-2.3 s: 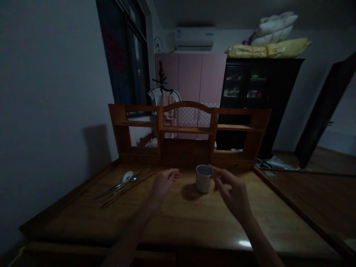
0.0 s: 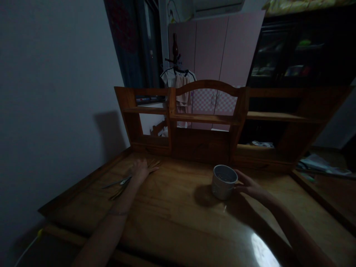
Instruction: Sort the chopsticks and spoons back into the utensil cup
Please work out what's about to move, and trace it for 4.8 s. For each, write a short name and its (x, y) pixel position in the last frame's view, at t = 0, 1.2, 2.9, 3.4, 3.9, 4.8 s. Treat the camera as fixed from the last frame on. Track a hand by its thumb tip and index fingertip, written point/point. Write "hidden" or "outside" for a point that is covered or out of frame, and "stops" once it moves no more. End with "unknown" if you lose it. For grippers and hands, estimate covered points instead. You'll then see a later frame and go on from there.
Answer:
white utensil cup: (224, 182) (159, 158) (164, 161) stops
white ceramic spoon: hidden hidden hidden hidden (180, 138) (208, 178)
long metal spoon: (120, 182) (117, 183) hidden hidden (167, 170) (209, 194)
wooden chopstick: hidden hidden hidden hidden (171, 148) (212, 189)
left hand: (159, 167)/(146, 163) (148, 162)/(149, 156) unknown
right hand: (234, 187)/(227, 172) (159, 167)/(170, 152) (245, 180)/(245, 189) (241, 181)/(245, 191) (241, 183)/(244, 192) (224, 178)/(223, 185)

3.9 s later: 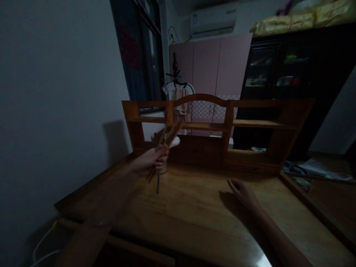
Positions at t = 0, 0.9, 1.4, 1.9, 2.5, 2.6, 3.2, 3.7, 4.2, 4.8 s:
white utensil cup: (162, 170) (162, 170) (162, 170) (162, 170) (162, 170) (162, 170) (162, 170) (162, 170) (171, 154) (221, 171)
white ceramic spoon: (174, 142) (201, 179) (200, 180) (193, 175) stops
long metal spoon: (160, 165) (199, 191) (196, 188) (191, 178) (193, 179) (193, 178) (194, 175) (188, 180) stops
wooden chopstick: (166, 151) (204, 189) (202, 194) (197, 192) (197, 198) (197, 198) (196, 196) stops
left hand: (167, 148)/(166, 157) (207, 185)/(208, 185) (204, 182)/(205, 185) (192, 181)/(192, 180) (191, 179)/(190, 178) (191, 177)/(191, 177) (193, 171)/(196, 168) (167, 158)/(149, 148) (177, 155)/(160, 141) (223, 181)/(210, 154)
right hand: (229, 182)/(233, 191) (214, 178)/(214, 185) (205, 185)/(206, 190) (205, 187)/(206, 181) (206, 188)/(206, 182) (206, 188)/(205, 184) (204, 189)/(199, 188) (228, 172)/(223, 175) (223, 172)/(221, 170) (218, 180)/(224, 166)

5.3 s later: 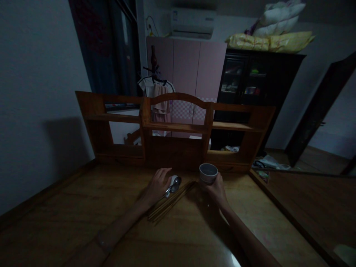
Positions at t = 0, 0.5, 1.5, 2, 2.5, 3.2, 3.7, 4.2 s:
left hand: (171, 176)/(173, 169) (176, 189)/(178, 182) (181, 206)/(174, 200) (177, 200)/(174, 199) (177, 196)/(177, 197) (181, 206)/(178, 203) (179, 191)/(181, 193) (186, 196)/(186, 196)
right hand: (202, 181)/(211, 173) (202, 179)/(224, 167) (192, 197)/(185, 193) (191, 200)/(181, 189) (193, 196)/(186, 196) (199, 192)/(196, 198) (193, 192)/(190, 192) (198, 184)/(194, 180)

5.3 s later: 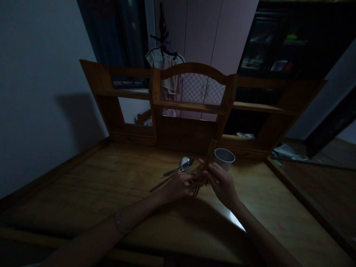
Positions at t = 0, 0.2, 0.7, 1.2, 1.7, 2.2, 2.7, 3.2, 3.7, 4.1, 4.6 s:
wooden chopstick: (206, 168) (206, 167) (204, 167) (205, 167) (204, 168) (205, 168) (205, 169) (204, 172) (204, 178) (199, 186) (197, 191)
left hand: (201, 186)/(203, 183) (201, 186)/(203, 184) (201, 187)/(202, 187) (200, 187)/(203, 188) (200, 187)/(202, 188) (200, 187)/(203, 188) (197, 186)/(204, 184) (197, 186)/(203, 180) (184, 160)/(186, 163) (185, 167)/(189, 162) (179, 167)/(183, 163)
right hand: (206, 174)/(201, 162) (206, 174)/(201, 163) (203, 175)/(203, 179) (204, 176)/(202, 180) (203, 175)/(203, 181) (204, 176)/(204, 182) (203, 179)/(200, 177) (202, 183)/(197, 174) (207, 168)/(215, 153) (201, 176)/(199, 166) (199, 178)/(197, 170)

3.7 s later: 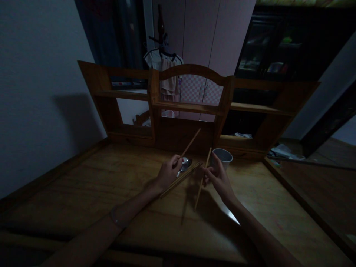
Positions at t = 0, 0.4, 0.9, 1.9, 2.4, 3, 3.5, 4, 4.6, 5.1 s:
wooden chopstick: (203, 178) (198, 186) (196, 191) (197, 190) (200, 189) (205, 167) (204, 170) (204, 170) (207, 170) (210, 170)
wooden chopstick: hidden hidden hidden hidden (185, 174) (195, 167) (201, 170) (201, 170) (204, 170) (207, 170)
left hand: (183, 160)/(184, 163) (184, 167)/(188, 162) (178, 168)/(182, 163) (186, 178)/(184, 177) (188, 176)/(185, 178) (196, 175)/(195, 175) (199, 182)/(199, 184) (200, 188)/(200, 186) (201, 191)/(202, 189) (201, 194)/(202, 194)
right hand: (206, 168)/(214, 153) (199, 176)/(198, 166) (198, 178)/(196, 170) (199, 176)/(198, 167) (200, 176)/(205, 163) (204, 175)/(203, 165) (203, 178)/(203, 168) (202, 179)/(203, 171) (202, 180)/(202, 179) (208, 176)/(208, 171)

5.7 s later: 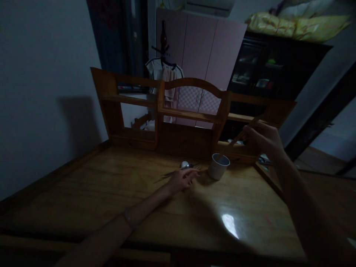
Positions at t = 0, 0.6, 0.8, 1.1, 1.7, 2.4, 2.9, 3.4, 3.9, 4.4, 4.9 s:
wooden chopstick: (240, 136) (225, 147) stops
wooden chopstick: (239, 136) (224, 147) stops
wooden chopstick: hidden hidden hidden hidden hidden hidden hidden (199, 182) (213, 178) (199, 197) (208, 167)
left hand: (197, 174)/(200, 173) (195, 171)/(198, 174) (195, 172)/(198, 174) (195, 172)/(197, 176) (186, 171)/(186, 171) (187, 178)/(185, 176) (188, 171)/(187, 171) (188, 170)/(185, 171) (179, 171)/(178, 174) (183, 163)/(183, 160) (193, 169)/(190, 166)
right hand: (247, 129)/(243, 130) (225, 142)/(226, 146) (223, 144)/(224, 148) (220, 147)/(221, 150) (221, 153)/(220, 146) (193, 186)/(197, 194) (198, 177)/(195, 175) (207, 168)/(207, 175) (215, 165)/(213, 169) (196, 180)/(194, 180) (208, 169)/(205, 167)

